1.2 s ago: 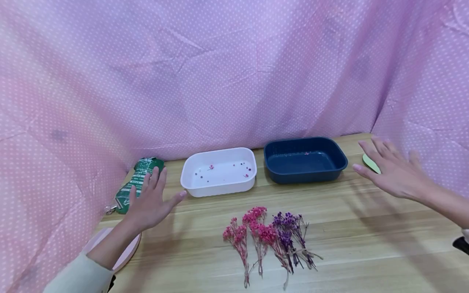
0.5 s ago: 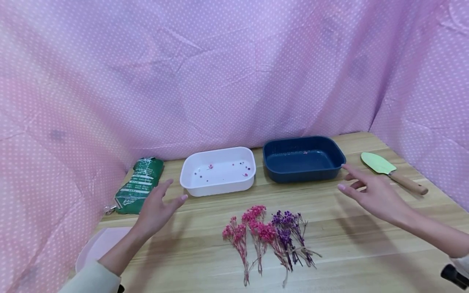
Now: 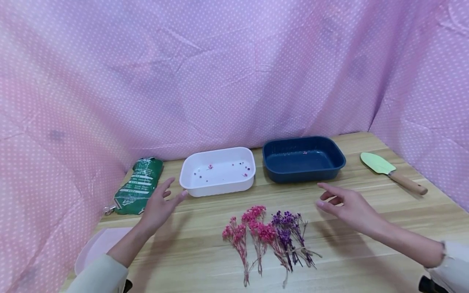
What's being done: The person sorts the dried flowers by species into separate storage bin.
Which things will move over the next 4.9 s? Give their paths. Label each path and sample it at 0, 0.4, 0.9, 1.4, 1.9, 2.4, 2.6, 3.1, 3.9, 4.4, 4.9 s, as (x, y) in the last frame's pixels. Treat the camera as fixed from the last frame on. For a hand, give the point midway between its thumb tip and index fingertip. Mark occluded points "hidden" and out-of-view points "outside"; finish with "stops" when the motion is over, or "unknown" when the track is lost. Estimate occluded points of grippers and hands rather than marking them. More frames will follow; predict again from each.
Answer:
purple dried flower sprig: (298, 231) (298, 231) (298, 231) (300, 223) (304, 205) (285, 186) (280, 179) (264, 166) (243, 148) (236, 151) (233, 159)
left hand: (175, 185) (178, 179) (184, 178) stops
right hand: (318, 195) (308, 212) (296, 226) (306, 234) (303, 215) (284, 196) (277, 187) (261, 174) (241, 156) (233, 155) (230, 162)

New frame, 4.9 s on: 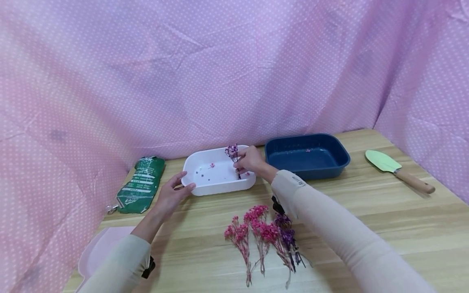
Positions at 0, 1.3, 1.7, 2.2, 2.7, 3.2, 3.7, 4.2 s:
purple dried flower sprig: (234, 158) (220, 169) stops
small purple dried flower sprig: (290, 247) (290, 247) (290, 247) (290, 247) (290, 247) (290, 247) (295, 243) (299, 238)
right hand: (232, 161) (284, 170) (294, 190) (296, 208) (291, 231) (287, 246) (292, 235) (298, 234)

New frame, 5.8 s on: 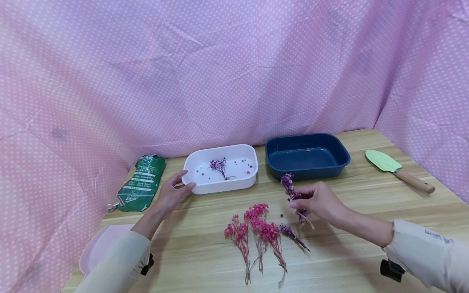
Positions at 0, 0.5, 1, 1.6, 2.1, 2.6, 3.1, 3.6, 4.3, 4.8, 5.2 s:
purple dried flower sprig: (293, 195) (284, 177) (270, 161) (246, 150) (242, 152) (238, 166) stops
small purple dried flower sprig: (293, 237) (293, 237) (293, 237) (293, 237) (293, 237) (293, 237) (293, 237) (293, 237) (294, 228) (297, 228) (296, 217)
right hand: (289, 201) (280, 183) (266, 165) (244, 152) (241, 155) (239, 151) (263, 173) (294, 193) (293, 229) (295, 236) (292, 221)

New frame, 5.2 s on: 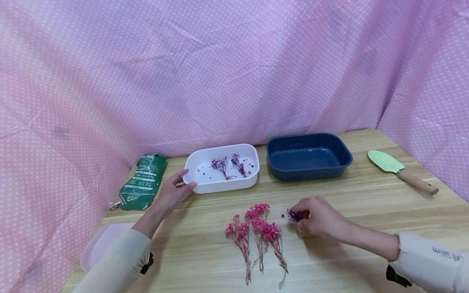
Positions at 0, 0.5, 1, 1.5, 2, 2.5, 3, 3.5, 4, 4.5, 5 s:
small purple dried flower sprig: (298, 218) (292, 198) (273, 175) (253, 153) (240, 158) (228, 176) stops
left hand: (188, 177) (188, 177) (188, 177) (188, 177) (187, 176) (188, 177) (188, 177) (188, 177) (187, 176) (178, 185) (195, 205)
right hand: (294, 221) (287, 196) (268, 172) (249, 151) (236, 156) (241, 154) (279, 160) (321, 171) (347, 174) (364, 168) (374, 163)

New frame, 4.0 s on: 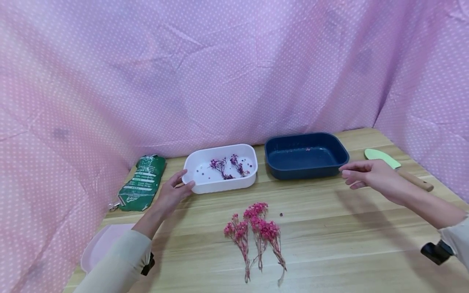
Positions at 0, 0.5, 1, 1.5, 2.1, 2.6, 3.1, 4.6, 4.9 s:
pink dried flower sprig: (240, 238) (240, 238) (240, 238) (240, 238) (240, 238) (240, 238) (240, 238) (238, 225) (242, 218)
left hand: (186, 176) (178, 185) (194, 205) (209, 217) (215, 231) (219, 236) (224, 245) (231, 238) (237, 229)
right hand: (343, 172) (360, 166) (369, 161) (361, 148) (344, 148) (342, 150) stops

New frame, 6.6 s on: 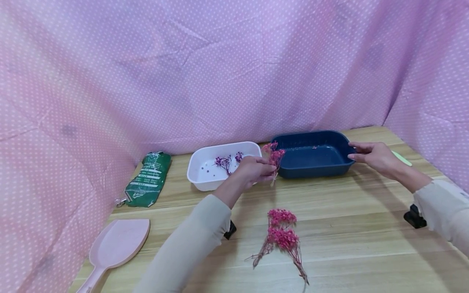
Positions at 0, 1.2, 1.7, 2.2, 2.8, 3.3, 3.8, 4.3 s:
pink dried flower sprig: (275, 158) (290, 153) (287, 157) stops
pink dried flower sprig: (276, 225) (276, 225) (276, 225) (276, 225) (279, 223) (270, 218) (266, 197) (274, 214)
pink dried flower sprig: (291, 247) (291, 247) (291, 247) (291, 247) (291, 247) (281, 237) (275, 221) (283, 246)
left hand: (275, 168) (290, 148) (281, 169) (257, 220) (258, 252) (246, 249) (247, 229) (246, 234)

